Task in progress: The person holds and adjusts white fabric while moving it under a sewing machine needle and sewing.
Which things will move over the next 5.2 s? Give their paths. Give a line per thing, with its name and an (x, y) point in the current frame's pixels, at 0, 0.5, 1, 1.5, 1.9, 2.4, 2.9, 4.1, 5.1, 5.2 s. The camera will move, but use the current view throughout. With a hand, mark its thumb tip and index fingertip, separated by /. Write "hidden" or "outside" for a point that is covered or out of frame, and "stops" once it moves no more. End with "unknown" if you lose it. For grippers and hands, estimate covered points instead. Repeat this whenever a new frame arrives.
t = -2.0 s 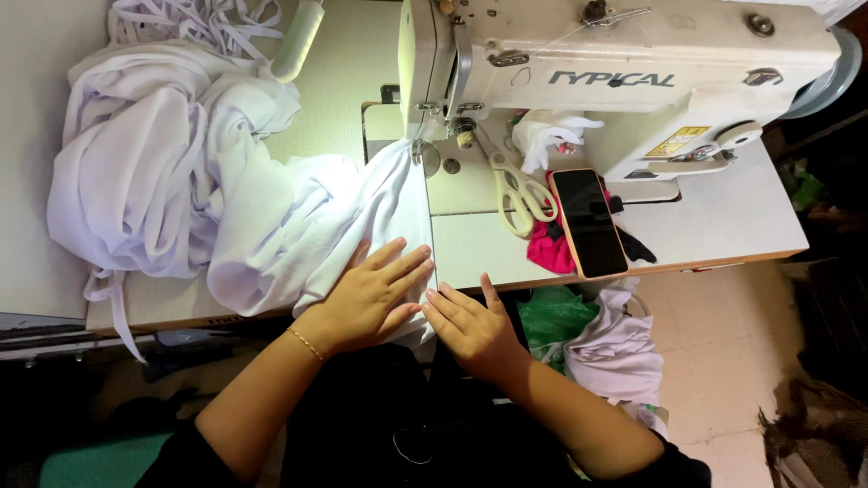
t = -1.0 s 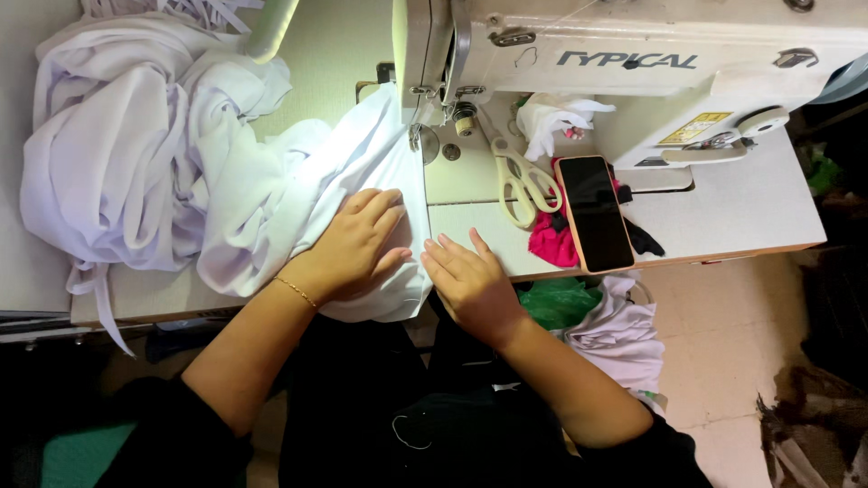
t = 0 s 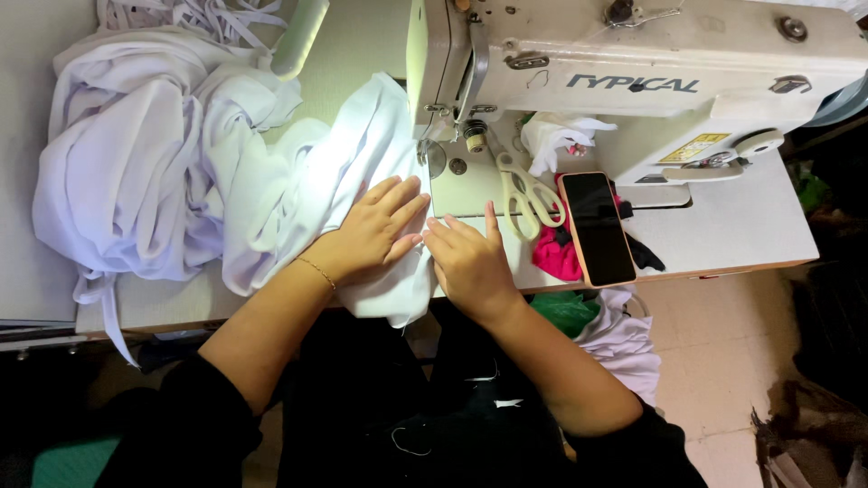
white fabric garment: (342, 183) (338, 165) (347, 170) (379, 181) (362, 205) (366, 217) (355, 236) (364, 245) (346, 242) (350, 235)
left hand: (422, 240)/(427, 198) (414, 215)/(416, 179) (374, 265)/(369, 244) (395, 289)/(377, 209) (254, 145)/(270, 142) (443, 292)/(390, 302) (421, 312)/(423, 287) (457, 436)/(478, 438) (414, 214)/(410, 202) (420, 219)/(429, 203)
right hand: (432, 247)/(424, 235) (430, 214)/(423, 206) (446, 209)/(452, 211) (429, 238)/(430, 215) (414, 346)/(398, 311) (385, 437)/(404, 408) (396, 417)/(372, 406) (458, 363)/(472, 353) (474, 365)/(470, 336) (475, 368)/(469, 337)

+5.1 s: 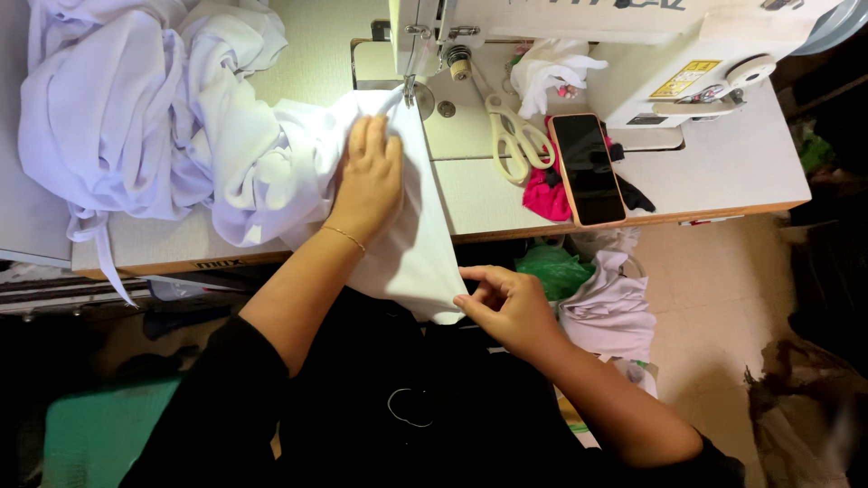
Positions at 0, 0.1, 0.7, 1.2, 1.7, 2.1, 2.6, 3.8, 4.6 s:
white fabric garment: (332, 183) (335, 176) (326, 173) (342, 179) (343, 181) (343, 182) (346, 179) (332, 163) (330, 160)
left hand: (401, 156)/(396, 144) (406, 162)/(415, 146) (411, 189)/(418, 191) (416, 246)/(431, 229) (421, 250)/(426, 244) (418, 246)/(423, 235) (424, 266)/(433, 249) (422, 233)/(402, 172) (405, 257)/(418, 211)
right hand: (462, 301)/(458, 274) (462, 303)/(457, 274) (452, 306)/(443, 290) (460, 304)/(443, 286) (451, 306)/(447, 293) (448, 309)/(446, 302) (449, 306)/(450, 311) (424, 267)/(418, 258) (415, 272)/(405, 262)

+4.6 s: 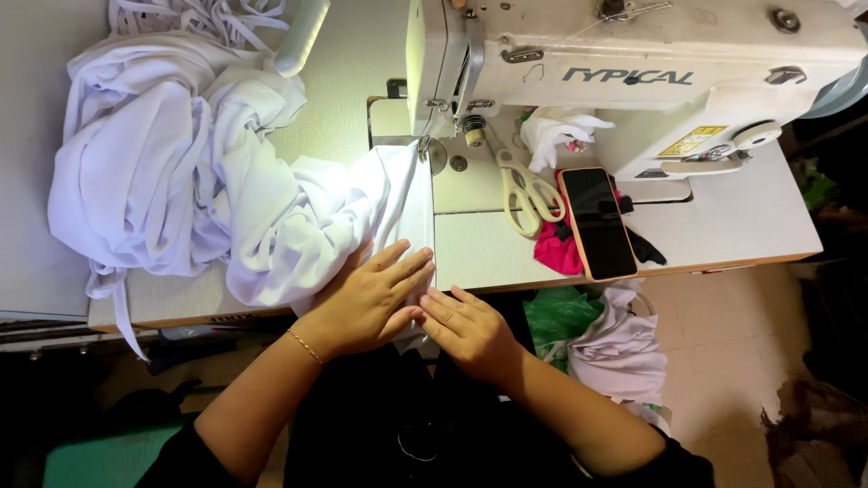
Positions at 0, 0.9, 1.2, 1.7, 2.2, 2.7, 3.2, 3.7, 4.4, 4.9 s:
white fabric garment: (346, 217) (344, 197) (344, 197) (343, 189) (336, 173) (356, 168) (368, 203) (357, 221) (361, 231) (364, 232)
left hand: (417, 312)/(430, 266) (412, 264)/(418, 218) (416, 265)/(428, 224) (416, 236)/(428, 197) (415, 210)/(426, 175) (389, 260)/(379, 211) (338, 154)/(336, 149) (396, 267)/(388, 273) (441, 355)/(446, 350) (449, 355)/(464, 344)
right hand: (427, 329)/(417, 317) (434, 279)/(420, 258) (430, 281)/(416, 262) (433, 253)/(419, 236) (436, 217)/(419, 205) (424, 236)/(451, 220) (402, 306)/(401, 289) (377, 437)/(345, 377) (446, 270)/(450, 263) (449, 292)/(459, 278)

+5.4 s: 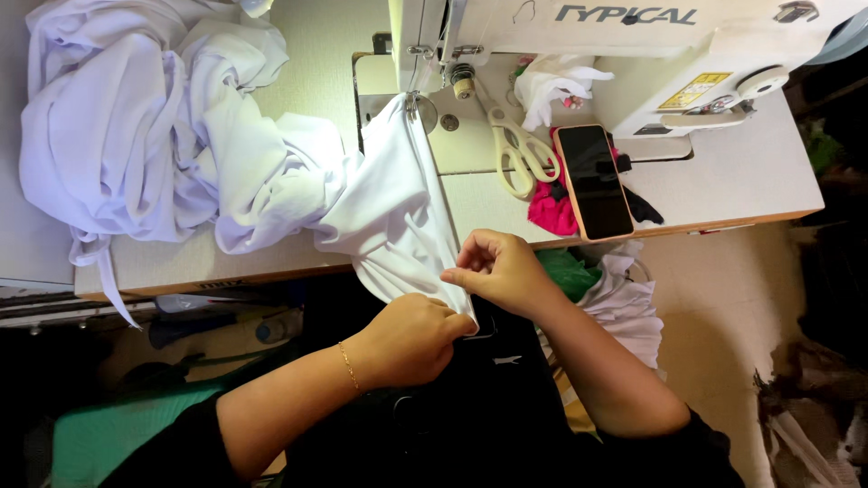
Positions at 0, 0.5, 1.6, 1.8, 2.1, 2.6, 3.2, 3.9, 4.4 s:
white fabric garment: (355, 201) (359, 201) (348, 189) (348, 198) (348, 199) (350, 197) (344, 180) (337, 158) (337, 135)
left hand: (448, 342)/(464, 332) (447, 346)/(462, 338) (414, 240)/(422, 227) (430, 268)/(438, 251) (445, 330)/(447, 286) (432, 303)/(433, 299) (425, 285)/(428, 231) (417, 225)/(425, 185) (414, 189)/(421, 151)
right hand: (446, 277)/(458, 265) (453, 302)/(461, 297) (451, 306)/(445, 284) (456, 307)/(452, 301) (452, 316)/(451, 318) (435, 276)/(424, 263) (421, 284)/(414, 268) (430, 236)/(420, 221) (433, 194)/(418, 186)

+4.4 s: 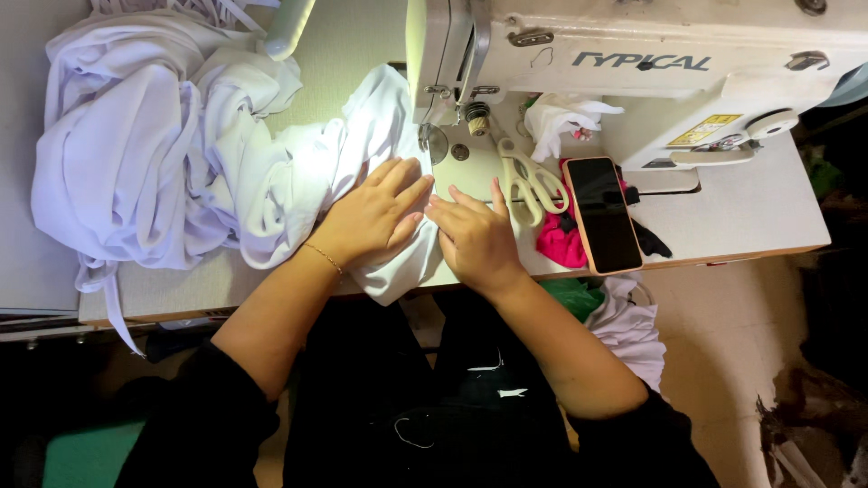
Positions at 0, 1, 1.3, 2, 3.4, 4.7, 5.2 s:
white fabric garment: (346, 163) (367, 172) (371, 198) (358, 205) (361, 212) (355, 213) (347, 207)
left hand: (421, 218)/(429, 179) (356, 195)/(355, 185) (356, 124)/(328, 129) (403, 293)/(388, 277) (451, 342)/(446, 311) (457, 314)/(442, 289) (410, 253)/(430, 215)
right hand: (439, 223)/(425, 214) (466, 173)/(442, 180) (411, 332)/(400, 319) (388, 405)/(384, 410) (443, 274)/(447, 266) (449, 280)/(450, 275) (445, 280)/(446, 264)

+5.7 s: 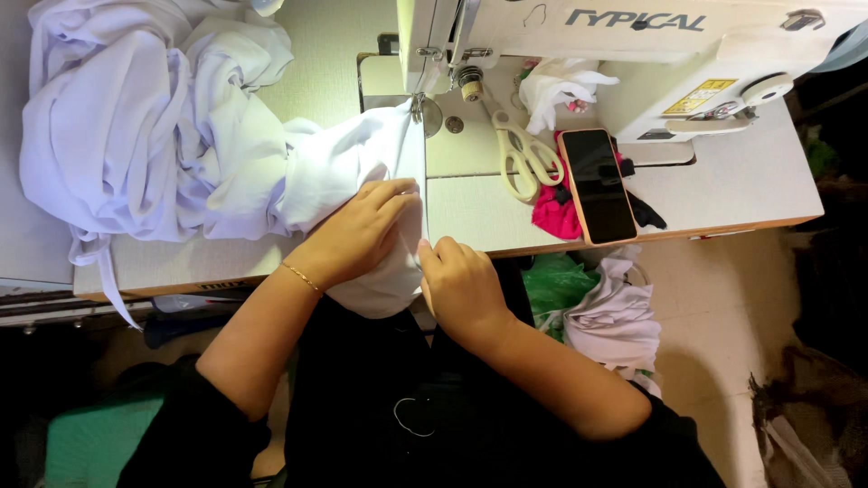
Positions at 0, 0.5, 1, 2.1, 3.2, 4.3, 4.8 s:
white fabric garment: (346, 174) (345, 171) (343, 151) (353, 151) (355, 154) (351, 153) (348, 149)
left hand: (392, 225)/(411, 203) (396, 225)/(430, 203) (400, 195)/(428, 165) (420, 260)/(408, 244) (420, 232)/(428, 201) (402, 240)/(426, 215) (400, 240)/(426, 214)
right hand: (433, 268)/(423, 247) (432, 260)/(419, 243) (443, 219)/(427, 203) (444, 183)/(451, 173) (445, 256)/(435, 245) (426, 268)/(416, 260) (424, 266)/(412, 259)

